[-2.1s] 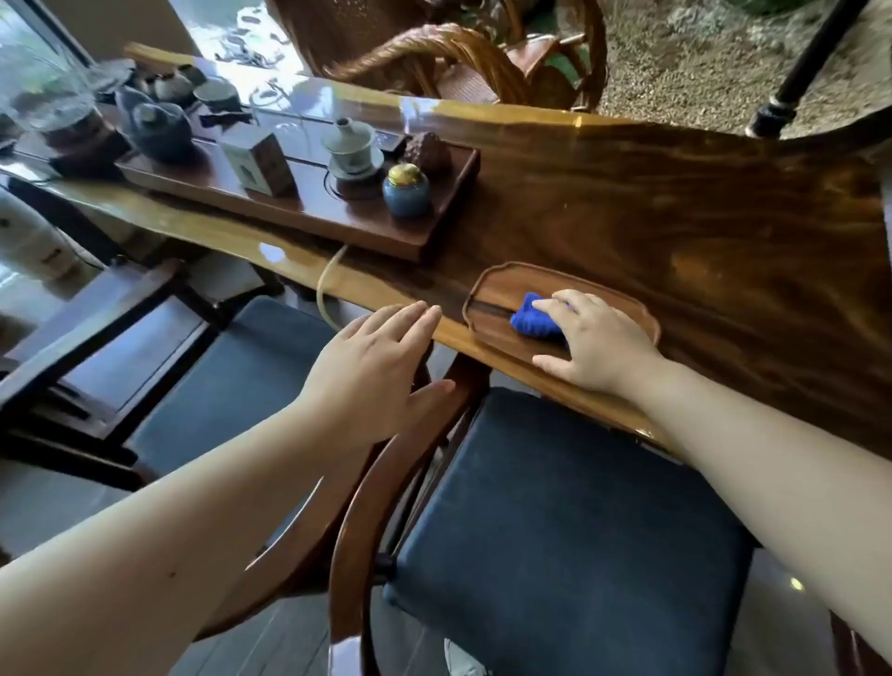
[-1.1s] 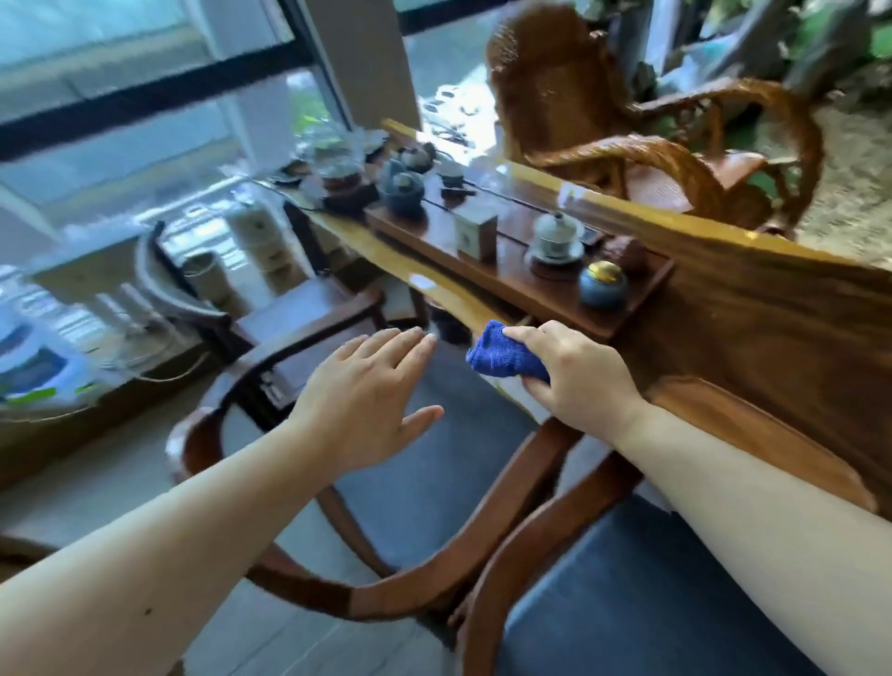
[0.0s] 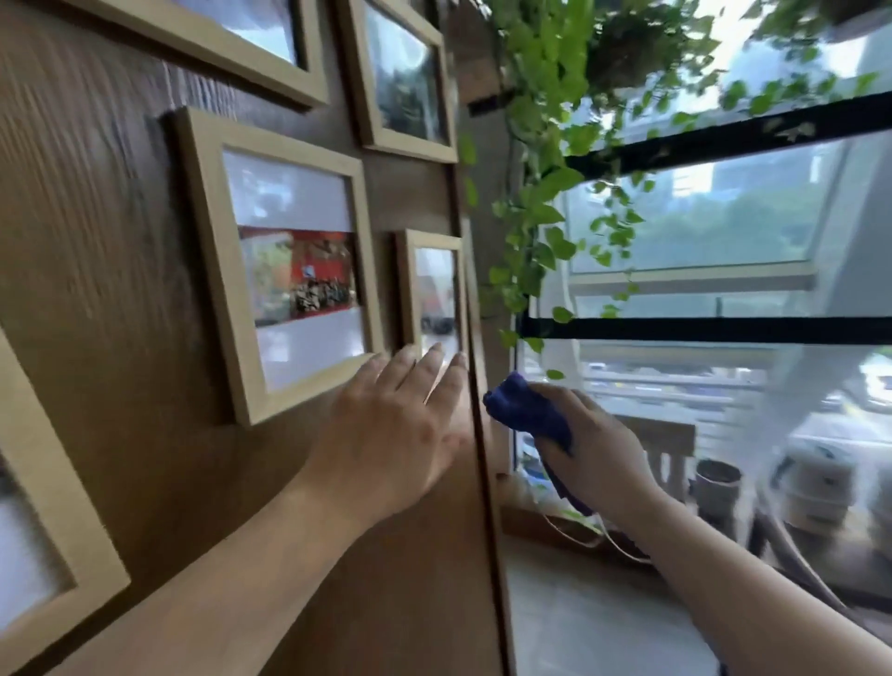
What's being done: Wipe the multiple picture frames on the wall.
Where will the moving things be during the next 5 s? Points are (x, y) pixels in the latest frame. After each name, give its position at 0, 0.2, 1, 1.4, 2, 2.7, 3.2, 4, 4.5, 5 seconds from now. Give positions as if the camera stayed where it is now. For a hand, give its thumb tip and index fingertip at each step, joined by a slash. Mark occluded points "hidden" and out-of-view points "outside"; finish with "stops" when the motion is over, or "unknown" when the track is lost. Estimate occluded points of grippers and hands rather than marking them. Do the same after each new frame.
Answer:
blue cloth: (530, 413) (489, 350) (437, 291) (440, 298) (442, 338) (452, 361) (470, 312) (395, 48) (437, 92) (418, 99)
left hand: (457, 436)/(446, 364) (437, 368)/(422, 290) (425, 320)/(410, 255) (419, 323)/(406, 254) (422, 324)/(411, 252) (421, 329)/(404, 259) (425, 299)/(413, 219) (397, 125)/(376, 47) (399, 128)/(379, 43) (400, 127)/(380, 41)
right hand: (540, 436)/(531, 383) (493, 369)/(489, 325) (436, 311)/(434, 274) (438, 318)/(437, 280) (446, 358)/(433, 327) (458, 383)/(443, 352) (470, 327)/(462, 296) (402, 56)/(406, 4) (443, 100)/(443, 67) (426, 121)/(419, 80)

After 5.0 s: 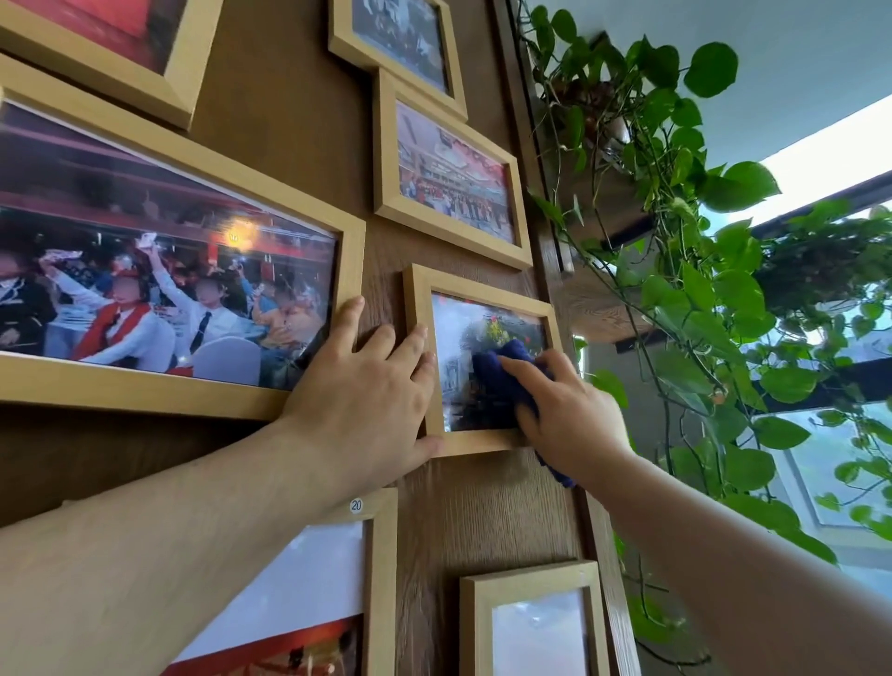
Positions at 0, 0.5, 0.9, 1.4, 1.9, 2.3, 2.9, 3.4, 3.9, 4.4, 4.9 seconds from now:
blue cloth: (506, 379) (479, 409) (565, 416) (526, 424) (287, 576) (167, 615) (187, 651) outside outside outside (225, 309)
left hand: (455, 436)/(439, 337) (459, 436)/(441, 336) (456, 436)/(440, 337) (383, 500)/(378, 372) (60, 657)/(129, 470) outside/(151, 458) outside/(158, 465) outside/(155, 465) outside/(147, 468) outside/(145, 468) outside
right hand: (517, 403)/(507, 359) (494, 446)/(467, 398) (574, 442)/(555, 403) (527, 452)/(515, 397) (289, 633)/(278, 520) outside/(166, 586) outside/(184, 615) outside outside outside (237, 352)/(220, 266)

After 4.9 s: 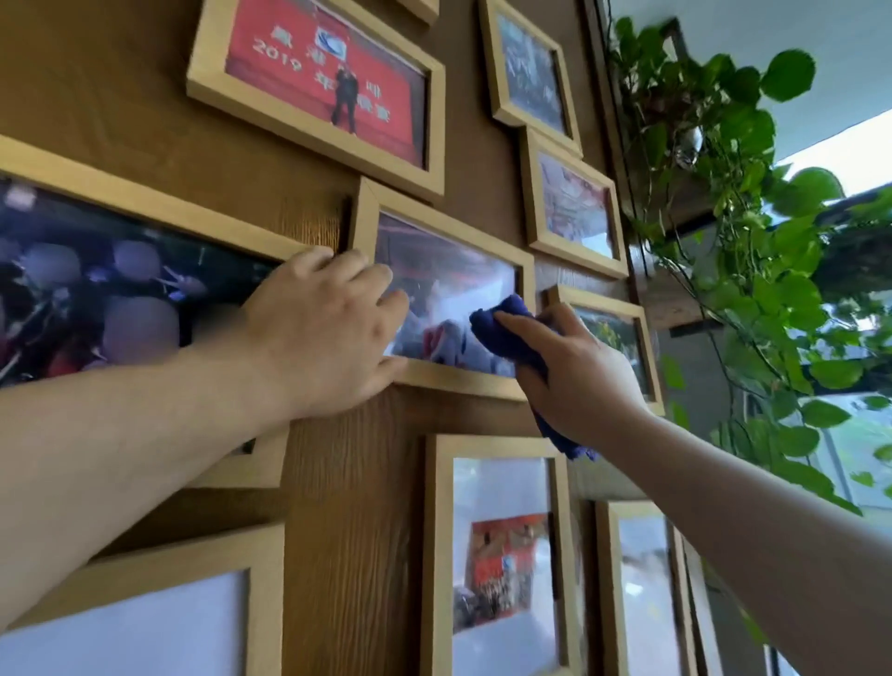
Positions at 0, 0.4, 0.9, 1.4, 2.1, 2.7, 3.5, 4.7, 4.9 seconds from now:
blue cloth: (507, 334) (400, 244) (507, 297) (450, 305) (470, 342) (420, 326) (317, 295) (165, 288) (184, 305)
left hand: (413, 360)/(389, 296) (397, 342)/(366, 241) (399, 347)/(373, 231) (399, 346)/(374, 235) (398, 348)/(374, 236) (396, 346)/(373, 237) (140, 364)/(120, 195) outside outside
right hand: (517, 360)/(501, 309) (410, 269)/(394, 211) (519, 315)/(512, 271) (459, 334)/(443, 286) (482, 376)/(456, 334) (435, 350)/(408, 301) (326, 338)/(302, 266) (173, 313)/(176, 238) (178, 326)/(207, 252)

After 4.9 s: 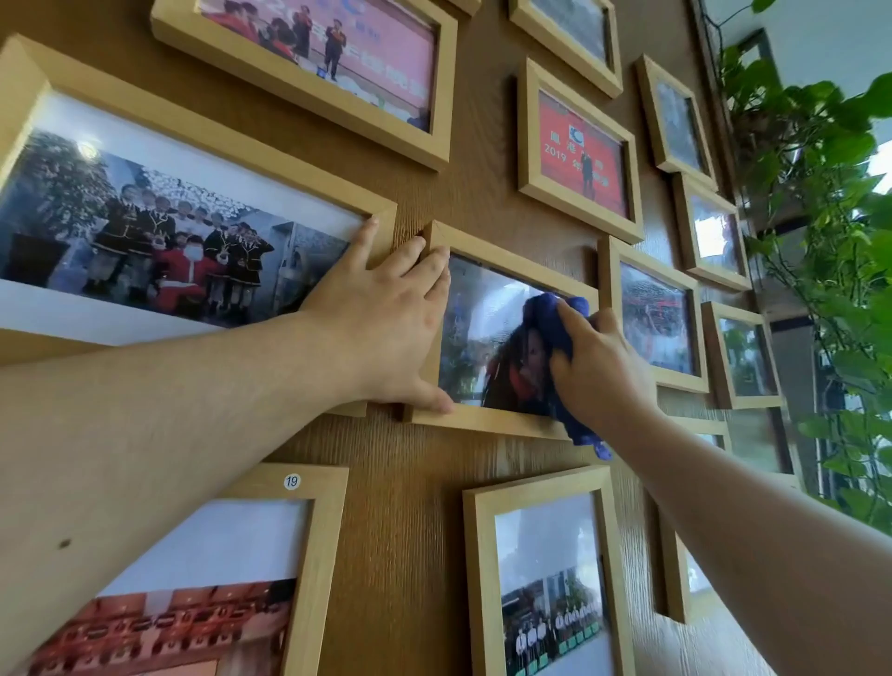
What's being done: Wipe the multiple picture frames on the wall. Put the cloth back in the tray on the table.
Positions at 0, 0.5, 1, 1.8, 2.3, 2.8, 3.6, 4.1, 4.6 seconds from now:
blue cloth: (553, 332) (548, 371) (486, 386) (607, 432) outside outside hidden hidden hidden
left hand: (463, 398)/(452, 256) (460, 399)/(451, 259) (463, 398)/(452, 257) (505, 409)/(503, 291) (850, 670)/(794, 556) outside unknown
right hand: (558, 345)/(563, 298) (554, 393)/(549, 337) (502, 421)/(472, 368) (624, 452)/(591, 402) outside/(868, 532) unknown

